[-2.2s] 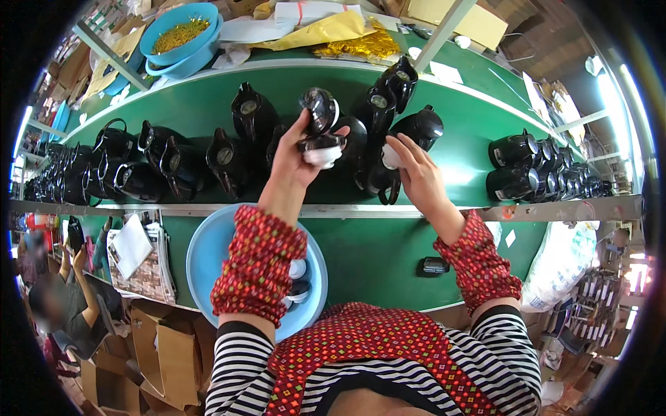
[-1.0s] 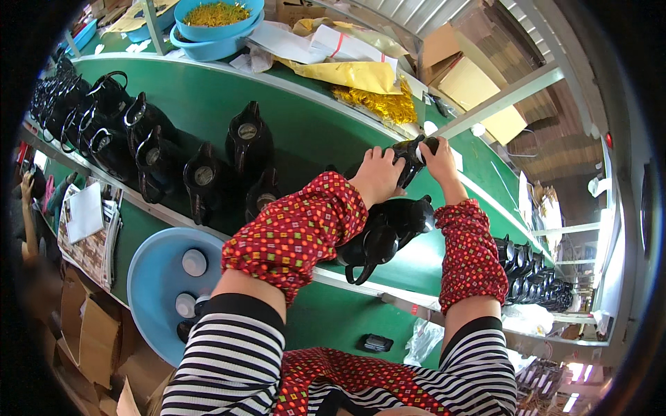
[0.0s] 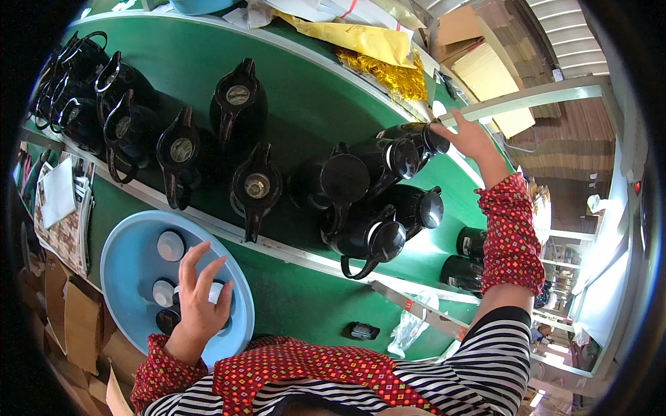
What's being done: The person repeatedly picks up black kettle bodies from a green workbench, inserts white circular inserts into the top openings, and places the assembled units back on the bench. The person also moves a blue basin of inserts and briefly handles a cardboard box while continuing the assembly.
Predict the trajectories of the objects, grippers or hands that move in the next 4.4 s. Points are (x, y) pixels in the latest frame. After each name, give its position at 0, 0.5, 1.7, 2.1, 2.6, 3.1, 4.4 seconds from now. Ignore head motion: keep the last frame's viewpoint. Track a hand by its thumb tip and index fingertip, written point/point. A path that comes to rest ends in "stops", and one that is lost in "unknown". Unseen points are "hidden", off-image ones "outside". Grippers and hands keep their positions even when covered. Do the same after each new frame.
left hand: (226, 281)/(223, 259) (227, 276)/(228, 256) (412, 257)/(407, 212) (409, 248)/(402, 206) (406, 249)/(402, 209) stops
right hand: (436, 138)/(446, 108) (430, 137)/(444, 121) (409, 135)/(435, 125) (405, 178)/(402, 143) (409, 185)/(391, 151) (417, 180)/(394, 156) (402, 182)/(410, 143)

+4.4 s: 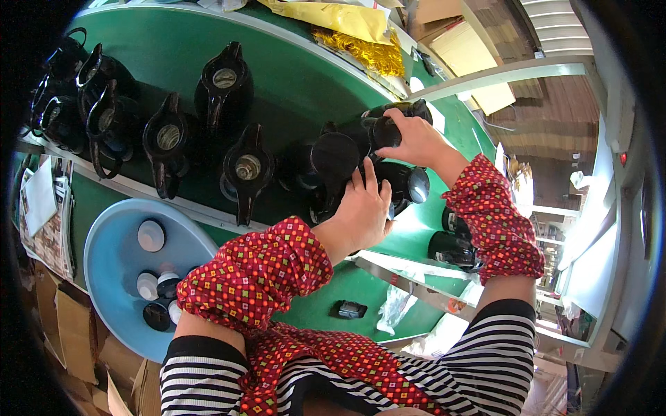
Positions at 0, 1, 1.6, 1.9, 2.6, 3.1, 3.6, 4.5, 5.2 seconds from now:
black and white kettle lid: (387, 133) (398, 142) stops
black and white kettle lid: (335, 155) (335, 155) (335, 155) (335, 155) (335, 155) (335, 155) (344, 155) (350, 152) (355, 156)
left hand: (386, 222)/(382, 181) (355, 248)/(350, 235) (360, 244)/(350, 236) (356, 247)/(353, 241) (355, 246)/(351, 238) (360, 248)/(351, 235) (346, 207)/(334, 196) (344, 206)/(337, 206) (342, 209)/(337, 207)
right hand: (380, 153)/(387, 115) (384, 222)/(370, 191) (381, 225)/(366, 193) (376, 219)/(393, 175) (379, 228)/(377, 185) (359, 195)/(398, 184) (348, 170)/(343, 133) (346, 176)/(353, 128) (341, 175)/(365, 132)

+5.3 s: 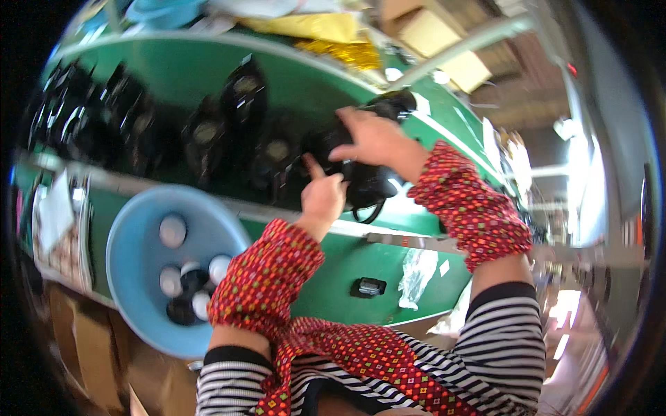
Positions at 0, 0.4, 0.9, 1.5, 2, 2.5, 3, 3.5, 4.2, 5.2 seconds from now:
black and white kettle lid: (221, 268) (221, 268) (221, 268) (221, 268) (221, 268) (221, 268) (219, 262) (246, 145) (300, 149) (305, 149)
black and white kettle lid: (194, 277) (194, 277) (194, 277) (194, 277) (194, 277) (194, 277) (186, 259) (142, 245) (145, 258) (302, 231)
left hand: (348, 185)/(343, 186) (341, 184)/(333, 183) (340, 183)/(331, 181) (347, 184)/(339, 186) (352, 183)/(346, 186) (235, 261)/(227, 250) (191, 270)/(176, 258) (150, 255)/(135, 246) (153, 266)/(137, 259) (296, 248)/(293, 216)
right hand: (345, 159)/(346, 119) (334, 163)/(334, 126) (327, 156)/(340, 125) (325, 144)/(349, 121) (333, 132)/(354, 122) (288, 212)/(298, 179) (224, 275)/(209, 256) (231, 159)/(251, 129) (312, 169)/(290, 131) (319, 171)/(299, 128)

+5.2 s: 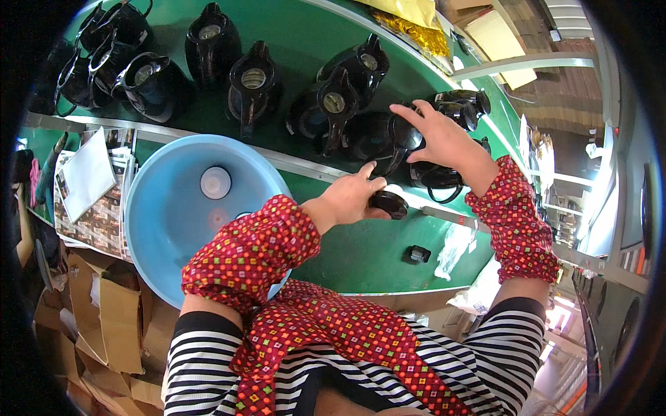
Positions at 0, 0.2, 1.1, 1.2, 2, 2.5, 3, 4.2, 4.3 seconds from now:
black and white kettle lid: (389, 203) (393, 195) (355, 143) (361, 115) (350, 102) (357, 102) stops
black and white kettle lid: hidden hidden (328, 186) (324, 179) hidden hidden hidden (334, 159) (341, 155)
left hand: (383, 219)/(380, 188) (390, 211)/(384, 183) (363, 156)/(332, 155) (353, 149)/(324, 141) (347, 160)/(333, 156) (349, 160)/(333, 158) (350, 161)/(334, 159) (310, 117)/(327, 108) (319, 118)/(335, 106)
right hand: (413, 152)/(400, 110) (402, 149)/(404, 113) (365, 164)/(351, 112) (365, 139)/(361, 88) (364, 123)/(327, 93) (364, 127)/(344, 86) (349, 121)/(355, 78) (340, 129)/(322, 173) (344, 129)/(326, 168)

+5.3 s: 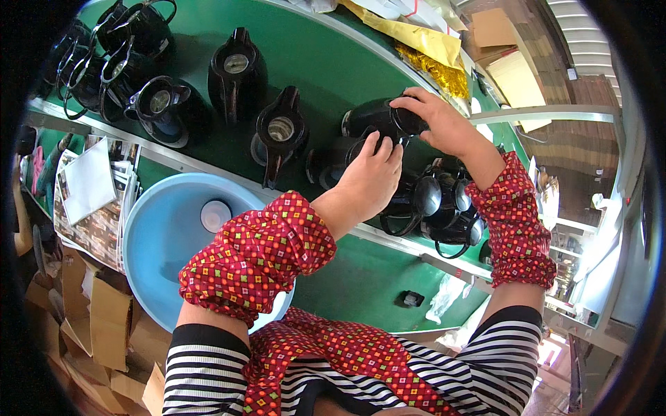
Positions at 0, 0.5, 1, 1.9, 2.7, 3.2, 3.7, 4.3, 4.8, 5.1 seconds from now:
black and white kettle lid: hidden hidden hidden hidden hidden hidden (244, 269) (230, 262) (304, 129) (304, 127)
black and white kettle lid: hidden hidden hidden hidden hidden hidden (231, 294) (231, 286) (227, 280) (258, 256)
black and white kettle lid: (187, 275) (187, 275) (187, 275) (187, 275) (187, 275) (187, 275) (187, 275) (199, 284) (218, 276) (234, 270)
left hand: (391, 183)/(395, 158) (389, 182)/(393, 161) (390, 185)/(394, 165) (389, 184)/(391, 167) (391, 186)/(393, 171) (395, 184)/(394, 172) (221, 231)/(210, 209) (242, 291)/(226, 269) (239, 283)/(228, 259) (277, 263)/(268, 227)
right hand: (423, 134)/(397, 102) (425, 135)/(396, 107) (406, 131)/(415, 93) (397, 122)/(419, 95) (413, 139)/(412, 100) (403, 97)/(422, 112) (309, 190)/(321, 170) (238, 267)/(228, 248) (289, 142)/(297, 94) (302, 143)/(310, 89)

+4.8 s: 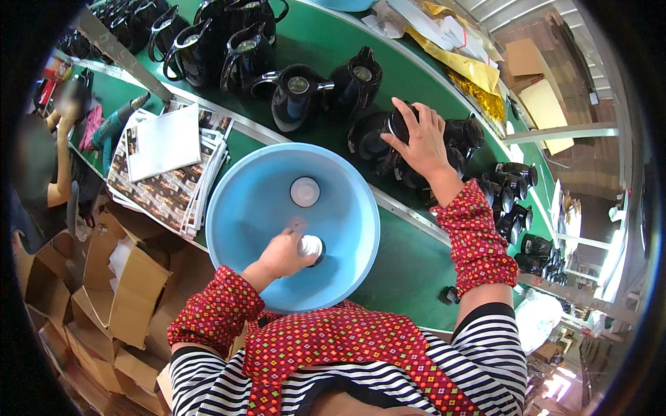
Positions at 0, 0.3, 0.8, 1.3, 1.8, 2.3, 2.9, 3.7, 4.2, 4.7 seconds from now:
black and white kettle lid: (404, 125) (404, 123) (408, 127) (407, 126) (411, 129) (418, 131) hidden hidden hidden hidden
black and white kettle lid: (310, 249) (366, 214) (408, 185) (404, 185) (405, 186) (404, 184) (360, 133) (377, 69) (376, 72) (380, 75)
black and white kettle lid: (301, 244) (324, 235) (373, 218) (371, 219) (371, 219) (370, 219) (346, 185) (336, 284) (327, 271) (365, 171)
left hand: (314, 257)/(303, 236) (373, 226)/(361, 201) (417, 191)/(401, 180) (414, 191)/(397, 180) (416, 190)/(398, 185) (409, 187)/(395, 182) (358, 151)/(347, 119) (350, 259)/(360, 271) (337, 244)/(345, 255) (382, 151)/(377, 133)
right hand: (386, 134)/(398, 99) (399, 136)/(406, 97) (420, 143)/(402, 117) (406, 137)/(410, 101) (421, 149)/(399, 113) (391, 122)/(428, 125) (375, 119)/(355, 102) (385, 81)/(374, 45) (377, 88)/(366, 55) (398, 91)/(367, 66)

